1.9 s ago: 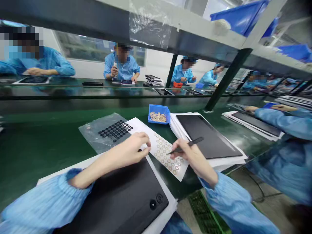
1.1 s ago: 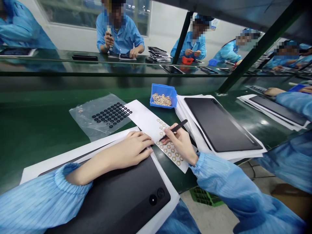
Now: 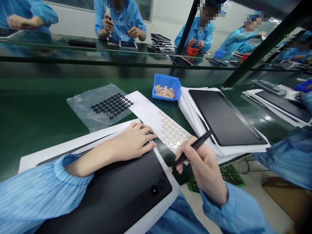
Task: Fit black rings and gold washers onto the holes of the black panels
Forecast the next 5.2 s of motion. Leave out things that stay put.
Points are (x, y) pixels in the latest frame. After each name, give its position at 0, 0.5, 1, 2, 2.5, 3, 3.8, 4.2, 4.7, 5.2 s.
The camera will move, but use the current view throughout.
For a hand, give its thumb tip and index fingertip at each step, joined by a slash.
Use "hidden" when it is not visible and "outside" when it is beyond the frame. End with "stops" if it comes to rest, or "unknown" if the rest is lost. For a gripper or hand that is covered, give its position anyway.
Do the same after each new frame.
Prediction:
black tweezers: (193, 148) (188, 166) (187, 167) (189, 167) (189, 168) (186, 176) (198, 176) (210, 190) (206, 179) (204, 183)
gold washer: (170, 170) (165, 184) (164, 185) (164, 185) (164, 185) (165, 186) (169, 188) (167, 183) (165, 181) (165, 186)
left hand: (156, 143)/(157, 139) (158, 224)/(167, 205) (155, 211)/(166, 196) (157, 209)/(166, 196) (160, 210)/(164, 195) (155, 193)/(161, 190) (160, 187)/(167, 196) (158, 176)/(164, 169) (160, 180)/(160, 194) (158, 185)/(157, 197)
right hand: (181, 144)/(181, 154) (182, 161)/(179, 170) (180, 161)/(178, 171) (179, 163)/(178, 172) (180, 164)/(179, 173) (183, 171)/(182, 178) (195, 174)/(189, 177) (199, 183)/(195, 184) (200, 174)/(194, 177) (193, 179)/(190, 182)

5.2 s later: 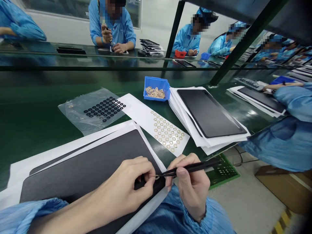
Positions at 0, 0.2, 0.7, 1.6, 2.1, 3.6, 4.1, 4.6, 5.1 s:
black tweezers: (189, 169) (194, 171) (182, 164) (183, 165) (182, 165) (194, 164) (190, 168) (190, 172) (200, 173)
gold washer: (157, 177) (161, 179) (158, 179) (158, 180) (158, 180) (158, 178) (159, 177) (158, 178) (163, 183)
left hand: (150, 177)/(151, 188) (150, 175)/(148, 185) (153, 189)/(161, 194) (154, 190)/(151, 203) (154, 189)/(147, 206) (150, 193)/(160, 185) (149, 198)/(159, 187) (146, 186)/(156, 181) (146, 185)/(155, 184)
right hand: (180, 167)/(177, 170) (191, 166)/(187, 172) (175, 160)/(174, 169) (175, 162)/(175, 170) (175, 161)/(174, 170) (188, 162)/(183, 165) (181, 166)/(178, 169) (177, 168)/(176, 174) (191, 169)/(189, 174)

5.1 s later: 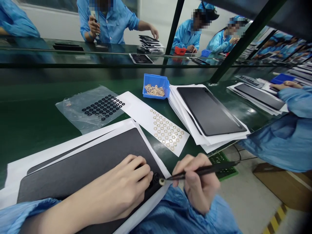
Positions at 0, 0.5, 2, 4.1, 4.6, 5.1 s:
black tweezers: (200, 172) (169, 80) (112, 97) (102, 103) (104, 101) (113, 114)
gold washer: (162, 181) (155, 88) hidden hidden hidden hidden
left hand: (146, 184)/(154, 182) (129, 173)/(135, 168) (112, 138)/(104, 126) unknown
right hand: (190, 168)/(188, 172) (161, 76)/(159, 79) (108, 101)/(111, 102) (97, 108)/(98, 112) (94, 105)/(98, 106) (109, 128)/(116, 130)

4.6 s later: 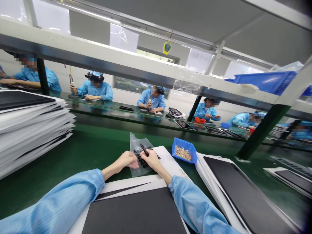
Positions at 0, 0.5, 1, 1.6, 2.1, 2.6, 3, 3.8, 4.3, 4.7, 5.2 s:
black tweezers: (145, 151) (161, 168) outside outside outside outside outside outside outside (190, 179) (141, 157)
black ring: hidden (154, 180) outside outside outside outside stops
left hand: (141, 156)/(141, 157) (134, 160)/(122, 164) outside outside outside outside outside outside outside outside (131, 168)/(128, 177)
right hand: (139, 152)/(140, 153) (156, 179)/(159, 182) outside outside outside outside outside outside outside (175, 179)/(178, 185) (133, 161)/(137, 163)

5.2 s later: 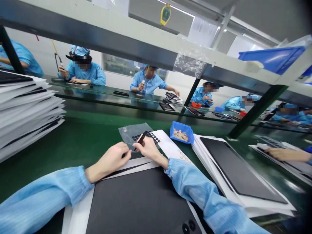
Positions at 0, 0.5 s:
left hand: (131, 151)/(129, 159) (126, 153)/(134, 153)

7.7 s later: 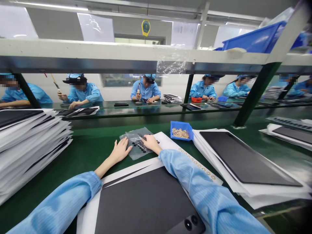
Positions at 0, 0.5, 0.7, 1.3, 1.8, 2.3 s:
black tweezers: (143, 138) (143, 134) (144, 135) (147, 134) (148, 135) (164, 106)
left hand: (131, 147)/(130, 140) (126, 151)/(130, 147) (124, 156)/(130, 148) (134, 150)/(129, 140) (135, 147)/(134, 136) (136, 148)/(135, 138)
right hand: (141, 141)/(142, 138) (145, 139)/(146, 137) (145, 139)/(147, 137) (148, 139)/(149, 136) (149, 139)/(150, 135) (161, 111)/(160, 117)

